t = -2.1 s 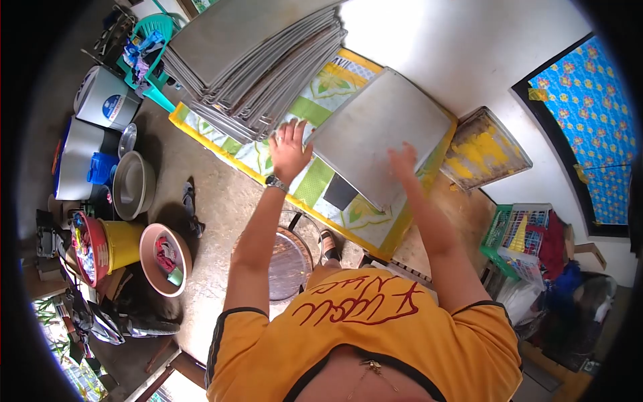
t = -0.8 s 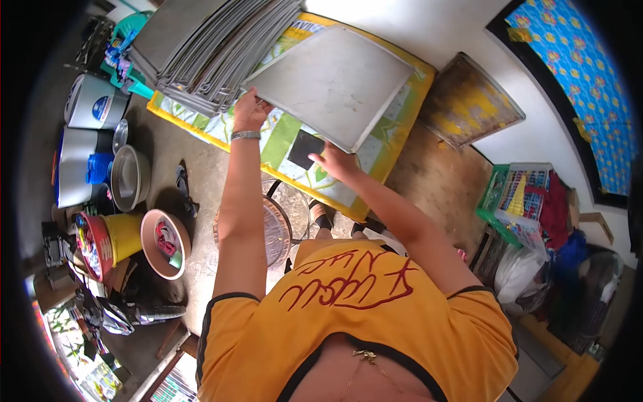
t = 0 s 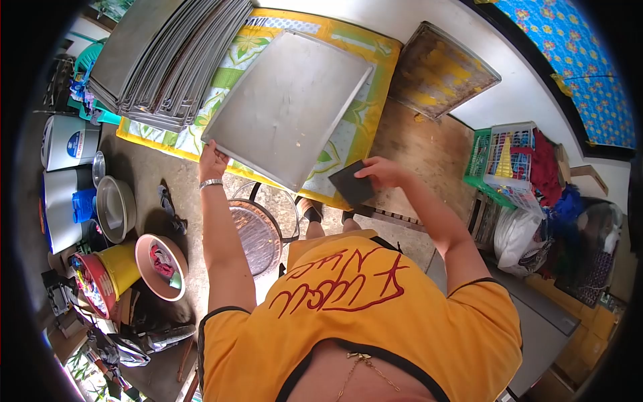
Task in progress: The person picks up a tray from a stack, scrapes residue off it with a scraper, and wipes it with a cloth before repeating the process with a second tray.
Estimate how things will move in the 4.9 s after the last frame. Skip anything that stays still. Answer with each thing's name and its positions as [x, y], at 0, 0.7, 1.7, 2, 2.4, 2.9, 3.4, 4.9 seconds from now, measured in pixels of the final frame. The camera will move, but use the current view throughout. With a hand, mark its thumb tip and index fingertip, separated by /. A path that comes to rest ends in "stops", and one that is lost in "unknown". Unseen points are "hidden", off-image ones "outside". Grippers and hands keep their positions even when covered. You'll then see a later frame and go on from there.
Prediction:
metal baking tray: [287, 108] [287, 116] [284, 114] [279, 115] [279, 116] [276, 116] [279, 118] hidden
dark flat scraper: [352, 184] [357, 77] [290, 89] [340, 52] [305, 51] [250, 104] [289, 101] [287, 151]
left hand: [211, 139]/[215, 138] [260, 165]/[224, 156] [257, 178]/[220, 158] stops
right hand: [358, 172]/[353, 169] [351, 79]/[371, 63] [291, 100]/[308, 76] [327, 60]/[347, 43] [296, 61]/[318, 41] [249, 116]/[258, 86] [290, 112]/[304, 85] [293, 163]/[296, 131]

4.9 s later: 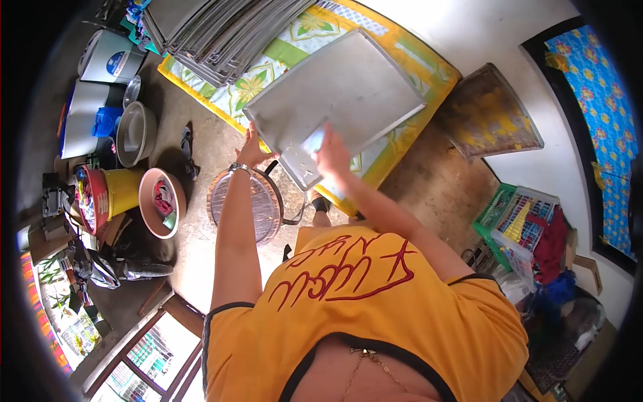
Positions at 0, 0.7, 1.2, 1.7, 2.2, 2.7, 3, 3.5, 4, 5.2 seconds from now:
dark flat scraper: [315, 142] [395, 89] [406, 91] [380, 84] [346, 90] [333, 126] [351, 113] [319, 136] [348, 112] [384, 91]
right hand: [317, 155]/[330, 127] [385, 97]/[419, 80] [396, 98]/[430, 84] [365, 95]/[396, 78] [339, 99]/[366, 77] [324, 137]/[353, 111] [341, 123]/[371, 100] [311, 149]/[338, 121] [337, 123]/[368, 101] [372, 98]/[408, 85]

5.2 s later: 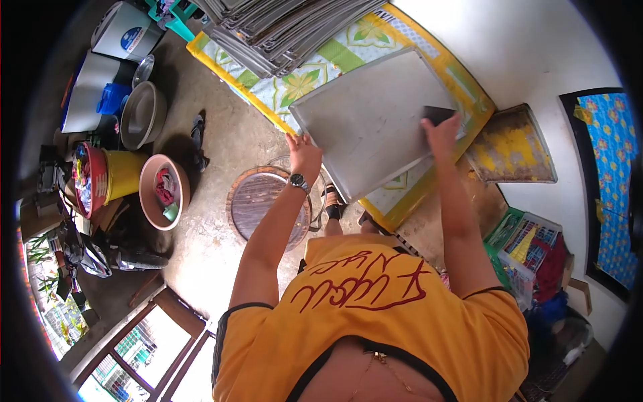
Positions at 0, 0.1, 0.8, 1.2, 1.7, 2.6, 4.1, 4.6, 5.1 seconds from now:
dark flat scraper: [436, 116] [453, 107] [357, 116] [444, 80] [374, 71] [315, 109] [466, 124] [385, 107] [387, 90]
left hand: [310, 153]/[308, 147] [310, 151]/[307, 142] [315, 153]/[304, 137] [324, 156]/[303, 136] [323, 155]/[304, 136] [321, 155]/[284, 140] [335, 179]/[310, 153] [331, 175]/[308, 148] [330, 175]/[302, 155]
right hand: [425, 120]/[459, 114] [433, 109]/[466, 107] [355, 132]/[373, 103] [436, 84]/[465, 78] [366, 83]/[389, 60] [312, 121]/[332, 92] [456, 126]/[486, 129] [380, 119]/[404, 97] [379, 98]/[406, 83]

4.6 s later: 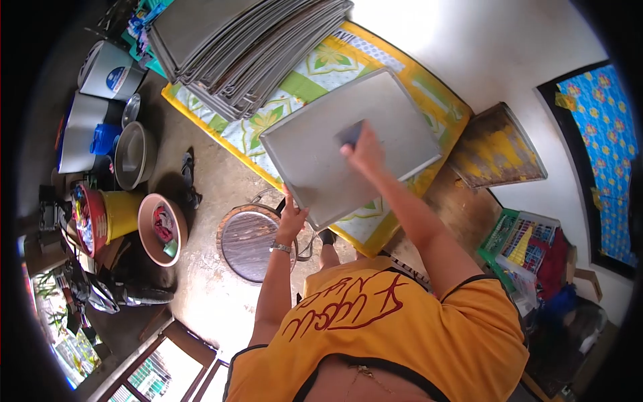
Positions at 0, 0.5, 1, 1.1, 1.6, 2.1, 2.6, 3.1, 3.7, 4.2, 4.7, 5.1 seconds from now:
dark flat scraper: [350, 136] [350, 117] [361, 84] [326, 97] [266, 137] [321, 129] [288, 182] [437, 129] [380, 160] [438, 129] [359, 172] [342, 186]
left hand: [306, 210]/[280, 187] [305, 210]/[276, 193] [306, 210]/[275, 193] [306, 210]/[276, 193] [306, 211]/[277, 194] [310, 220]/[296, 201] [314, 220]/[300, 202] [312, 221]/[290, 199] [312, 221]/[289, 200] [312, 221]/[290, 201] [312, 221]/[292, 204] [313, 237]/[317, 222]
right hand: [346, 148]/[368, 121] [343, 127]/[369, 107] [357, 97]/[372, 67] [326, 110]/[338, 76] [274, 148]/[274, 114] [312, 141]/[340, 115] [288, 198]/[305, 163] [428, 134]/[459, 123] [375, 178]/[399, 145] [428, 139]/[457, 122] [355, 187]/[381, 160] [337, 199]/[364, 172]

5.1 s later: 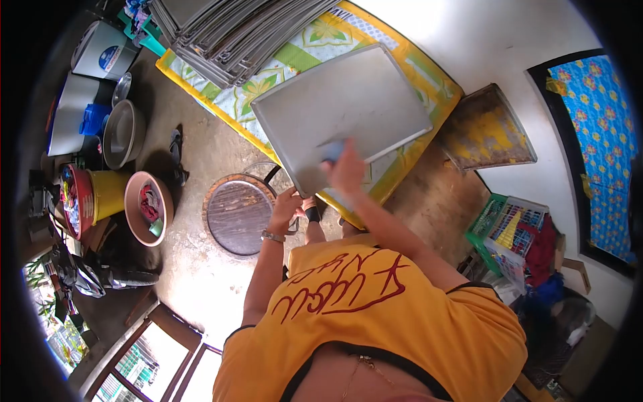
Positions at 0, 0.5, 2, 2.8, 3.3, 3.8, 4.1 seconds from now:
dark flat scraper: [332, 152] [307, 154] [345, 133] [376, 100] [423, 93] [359, 66] [285, 84]
left hand: [300, 203]/[305, 189] [298, 207]/[296, 191] [296, 185]/[270, 162] stops
right hand: [326, 164]/[355, 138] [299, 166]/[328, 136] [351, 142]/[373, 115] [379, 113]/[398, 86] [418, 102]/[444, 84] [356, 76]/[381, 59] [288, 95]/[307, 64]

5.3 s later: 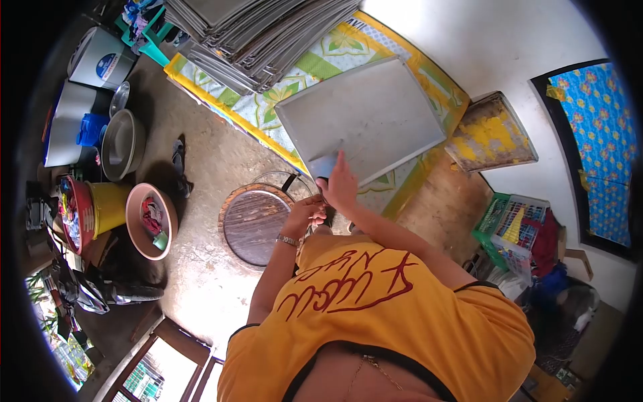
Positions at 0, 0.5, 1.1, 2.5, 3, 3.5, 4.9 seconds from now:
dark flat scraper: [323, 166] [341, 157] [304, 126] [279, 136] [396, 113] [363, 131] [292, 103]
left hand: [322, 207]/[326, 198] [317, 214]/[318, 196] [321, 201]/[322, 192] [327, 199]/[327, 198] [317, 199]/[295, 173] stops
right hand: [331, 174]/[355, 148] [335, 170]/[365, 143] [301, 139]/[324, 108] [290, 143]/[278, 121] [387, 120]/[414, 110] [360, 145]/[382, 121] [300, 114]/[304, 81]

